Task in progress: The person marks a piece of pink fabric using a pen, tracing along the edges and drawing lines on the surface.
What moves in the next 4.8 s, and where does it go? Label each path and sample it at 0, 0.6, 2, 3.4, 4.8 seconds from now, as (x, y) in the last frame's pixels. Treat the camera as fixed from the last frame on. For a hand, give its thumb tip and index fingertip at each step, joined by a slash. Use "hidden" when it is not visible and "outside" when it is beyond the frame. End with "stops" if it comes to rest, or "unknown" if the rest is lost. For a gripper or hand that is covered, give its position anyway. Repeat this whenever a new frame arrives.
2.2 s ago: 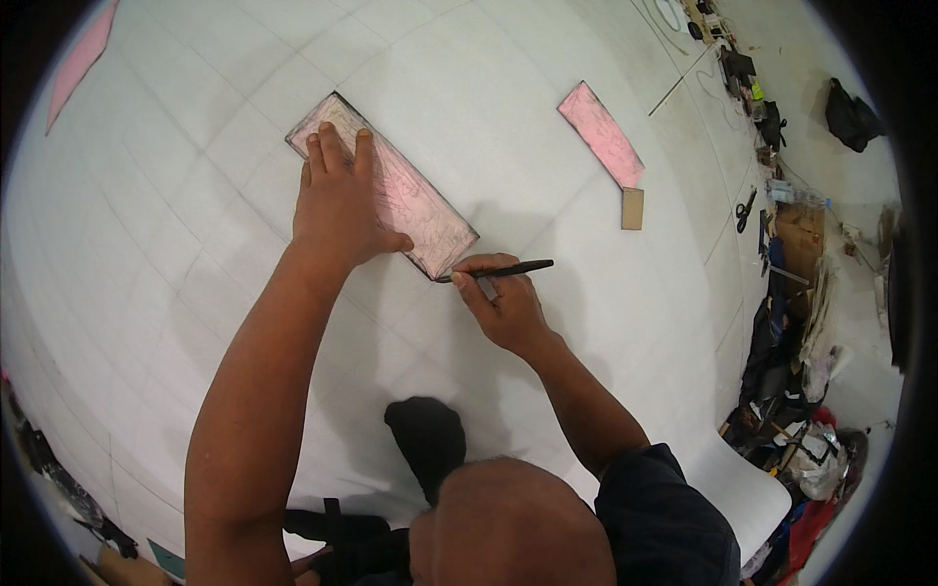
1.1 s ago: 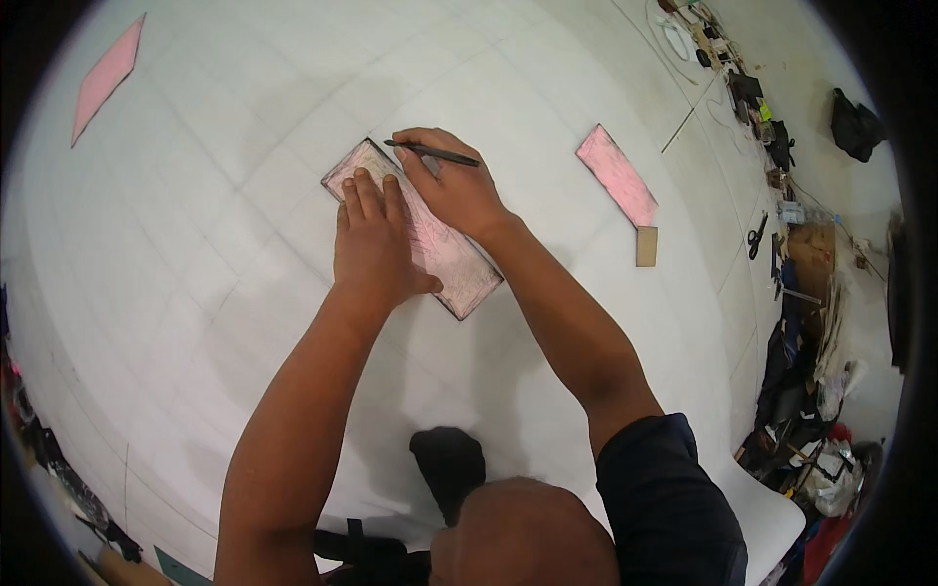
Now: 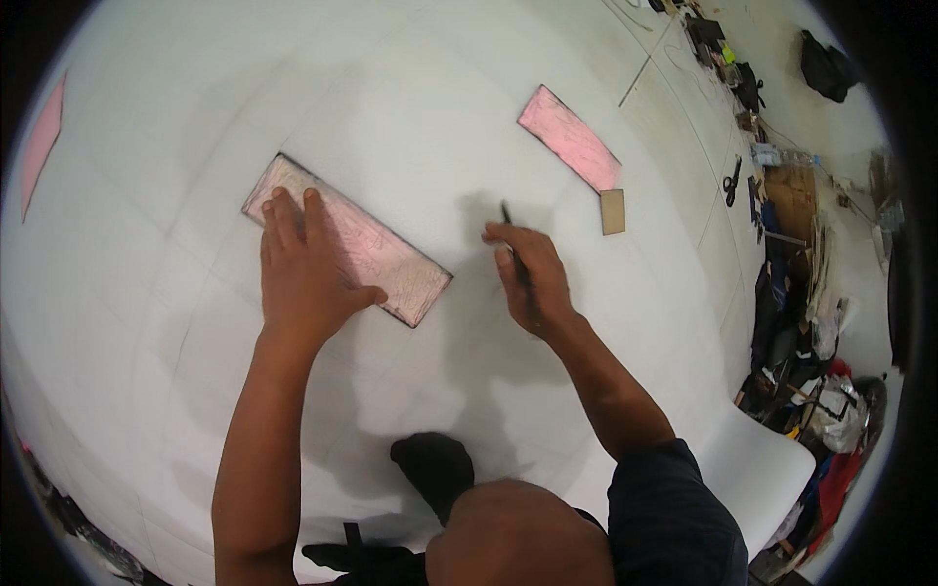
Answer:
long pink rectangular template: (349, 240) (328, 292) (329, 265) (373, 193) (371, 190)
black pen: (519, 261) (489, 251) (576, 188) (447, 226) (448, 225)
left hand: (367, 292)/(306, 195) (321, 315)/(256, 291) (322, 293)/(261, 269) (373, 223)/(304, 177) (388, 248)/(299, 170)
right hand: (489, 257)/(486, 240) (475, 246)/(477, 224) (557, 184)/(559, 159) (436, 243)/(415, 216) (435, 247)/(418, 214)

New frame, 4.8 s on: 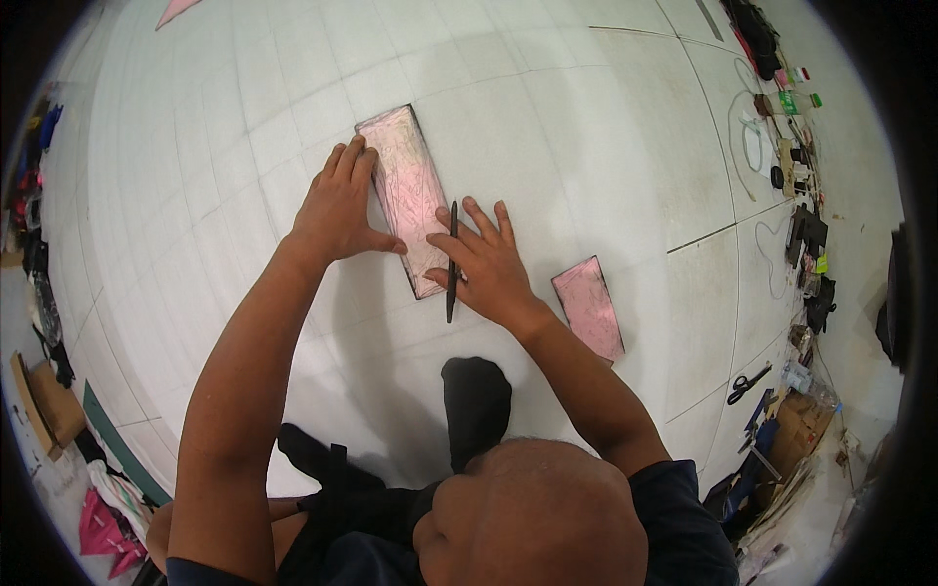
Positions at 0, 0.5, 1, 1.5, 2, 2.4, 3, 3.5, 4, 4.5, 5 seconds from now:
long pink rectangular template: (410, 198) (411, 198) (417, 200) (417, 200) (418, 202) (417, 200) (412, 202) (441, 194) (470, 181) stops
black pen: (451, 262) (455, 257) (455, 87) (426, 136) (508, 322) (473, 315) (547, 294) (504, 293) (515, 273) stops
left hand: (397, 250)/(370, 148) (420, 241)/(393, 143) (419, 240)/(403, 133) (418, 240)/(402, 134) (417, 239)/(402, 133) (416, 239)/(400, 133) (416, 238)/(399, 135) (430, 239)/(403, 150) (452, 217)/(434, 131) (447, 214)/(429, 129) (454, 228)/(427, 130)
right hand: (430, 273)/(434, 239) (440, 254)/(439, 224) (428, 103)/(428, 97) (423, 142)/(419, 125) (486, 306)/(485, 292) (442, 317)/(443, 303) (510, 289)/(512, 276) (487, 280)/(490, 255) (496, 261)/(502, 234) stops

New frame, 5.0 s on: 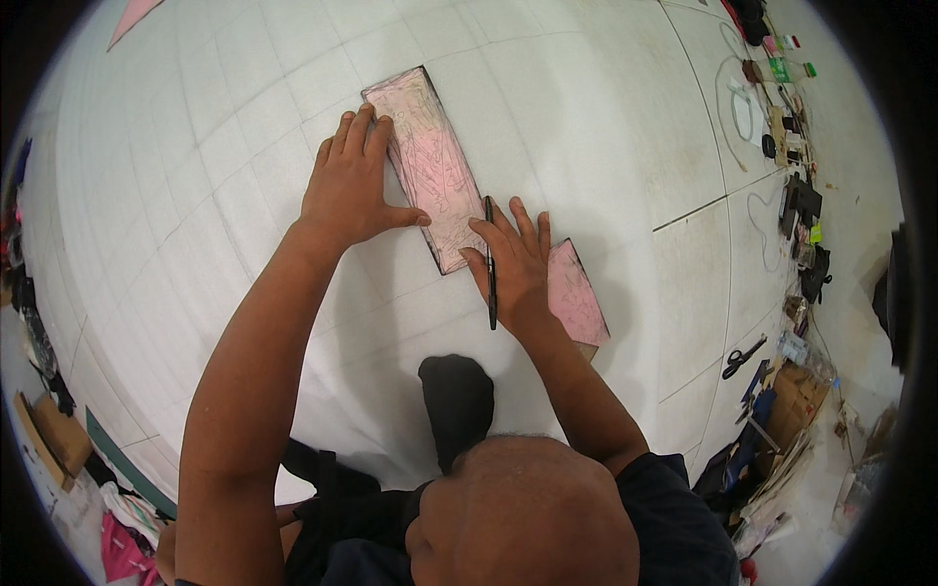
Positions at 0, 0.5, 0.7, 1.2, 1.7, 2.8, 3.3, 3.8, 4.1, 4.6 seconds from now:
long pink rectangular template: (429, 167) (432, 167) (434, 168) (435, 168) (433, 168) (434, 170) (434, 169) (435, 168) (490, 145) (494, 145)
black pen: (490, 262) (490, 262) (524, 264) (505, 277) (537, 263) (450, 86) (532, 297) (529, 292) (536, 251) (544, 246)
left hand: (420, 219)/(382, 118) (417, 217)/(405, 109) (417, 215)/(406, 108) (419, 218)/(418, 108) (419, 226)/(430, 113) (416, 225)/(417, 104) unknown
right hand: (469, 251)/(473, 221) (471, 250)/(478, 219) (496, 246)/(502, 215) (463, 281)/(463, 271) (496, 264)/(498, 257) (438, 89)/(432, 72) (515, 280)/(508, 260) (515, 276)/(520, 255) (520, 241)/(527, 218) (532, 234)/(537, 210)

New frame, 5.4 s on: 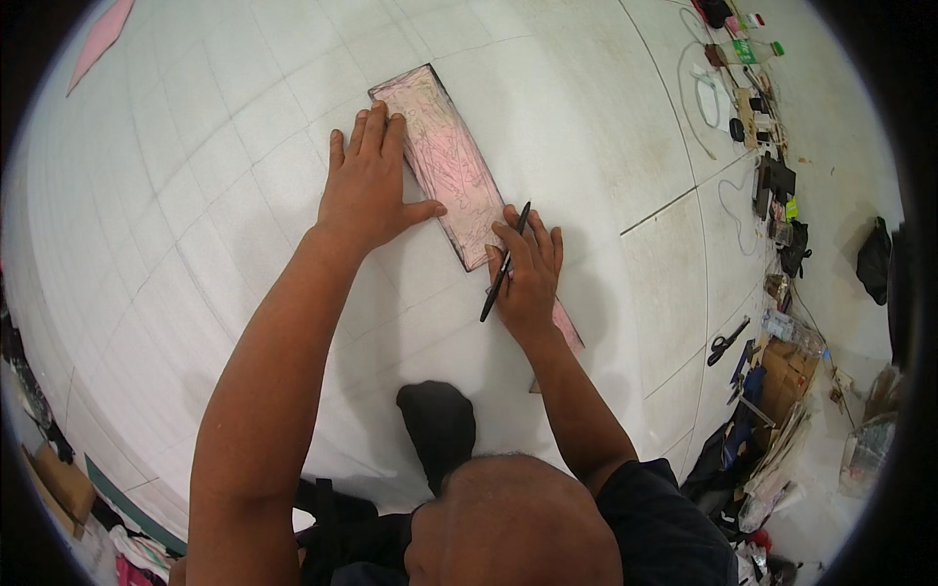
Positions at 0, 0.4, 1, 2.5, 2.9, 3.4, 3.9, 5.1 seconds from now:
long pink rectangular template: (444, 166) (442, 166) (445, 166) (446, 167) (443, 168) (444, 168) (444, 167) (496, 141)
black pen: (505, 264) (504, 264) (505, 259) (501, 163) (560, 289) (531, 281) (584, 259) (535, 255)

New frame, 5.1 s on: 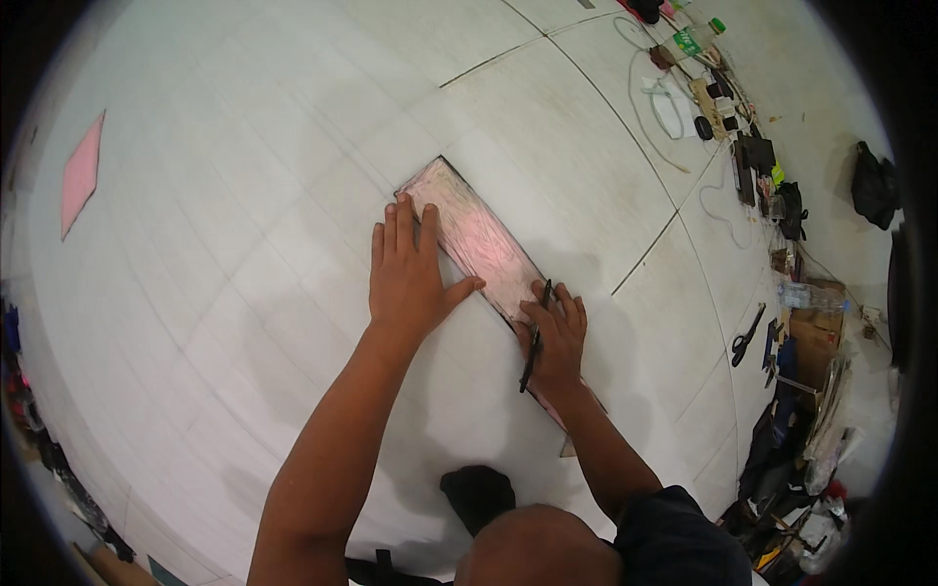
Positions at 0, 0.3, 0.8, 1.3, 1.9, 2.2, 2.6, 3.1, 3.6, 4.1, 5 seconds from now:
black pen: (535, 335) (533, 335) (532, 336) (544, 334) (565, 316) (523, 183) (477, 158) (571, 294) (601, 314) (556, 323) (591, 310)
left hand: (478, 281)/(427, 205) (475, 280)/(424, 205) (475, 283)/(423, 205) (482, 285)/(418, 203) (476, 294)/(438, 200) (479, 291)/(443, 194) (474, 292)/(446, 191) (471, 293)/(442, 191) (464, 291)/(438, 190) (461, 291)/(433, 185) (464, 288)/(430, 189)
right hand: (520, 323)/(524, 305) (517, 325)/(522, 304) (518, 326)/(522, 304) (522, 325)/(533, 301) (543, 305)/(550, 277) (491, 182)/(487, 168) (455, 163)/(448, 154) (545, 285)/(540, 271) (568, 310)/(570, 303) (527, 335)/(532, 329) (583, 290)/(590, 273)

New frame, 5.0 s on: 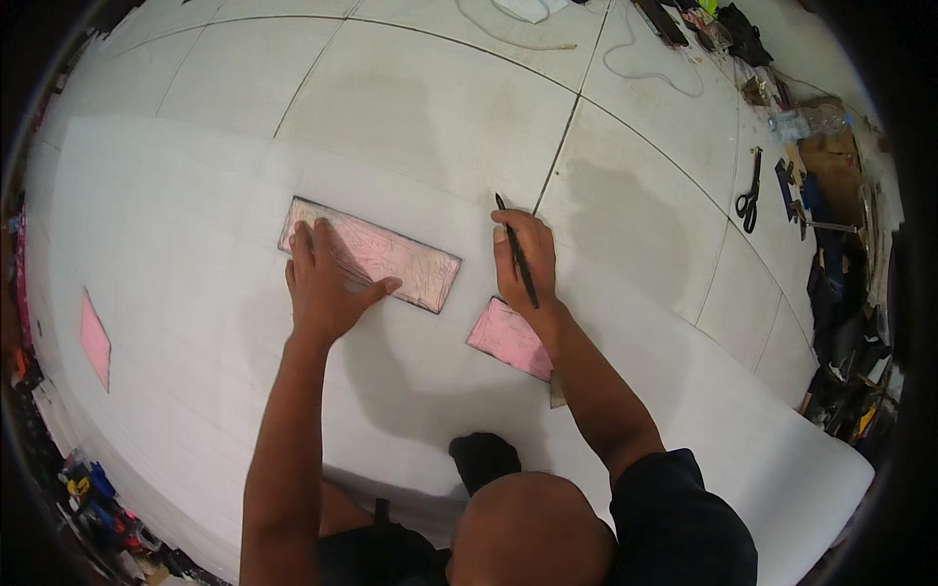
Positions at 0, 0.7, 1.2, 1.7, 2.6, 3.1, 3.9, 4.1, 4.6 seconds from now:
long pink rectangular template: (369, 255) (391, 201) stops
black pen: (517, 251) (500, 255) (499, 255) (506, 248) (497, 248) (554, 240) (518, 225) (506, 227) (537, 182)
left hand: (388, 285)/(314, 221) (420, 231)/(344, 180) (420, 230)/(341, 182) (415, 229)/(333, 180) (417, 235)/(354, 171) (420, 243)/(350, 174) stops
right hand: (500, 234)/(498, 215) (476, 250)/(480, 222) (477, 251)/(478, 219) (481, 239)/(488, 210) (468, 247)/(481, 210) (525, 218)/(518, 200) (482, 245)/(485, 242) (474, 249)/(477, 246) (501, 188)/(504, 186)

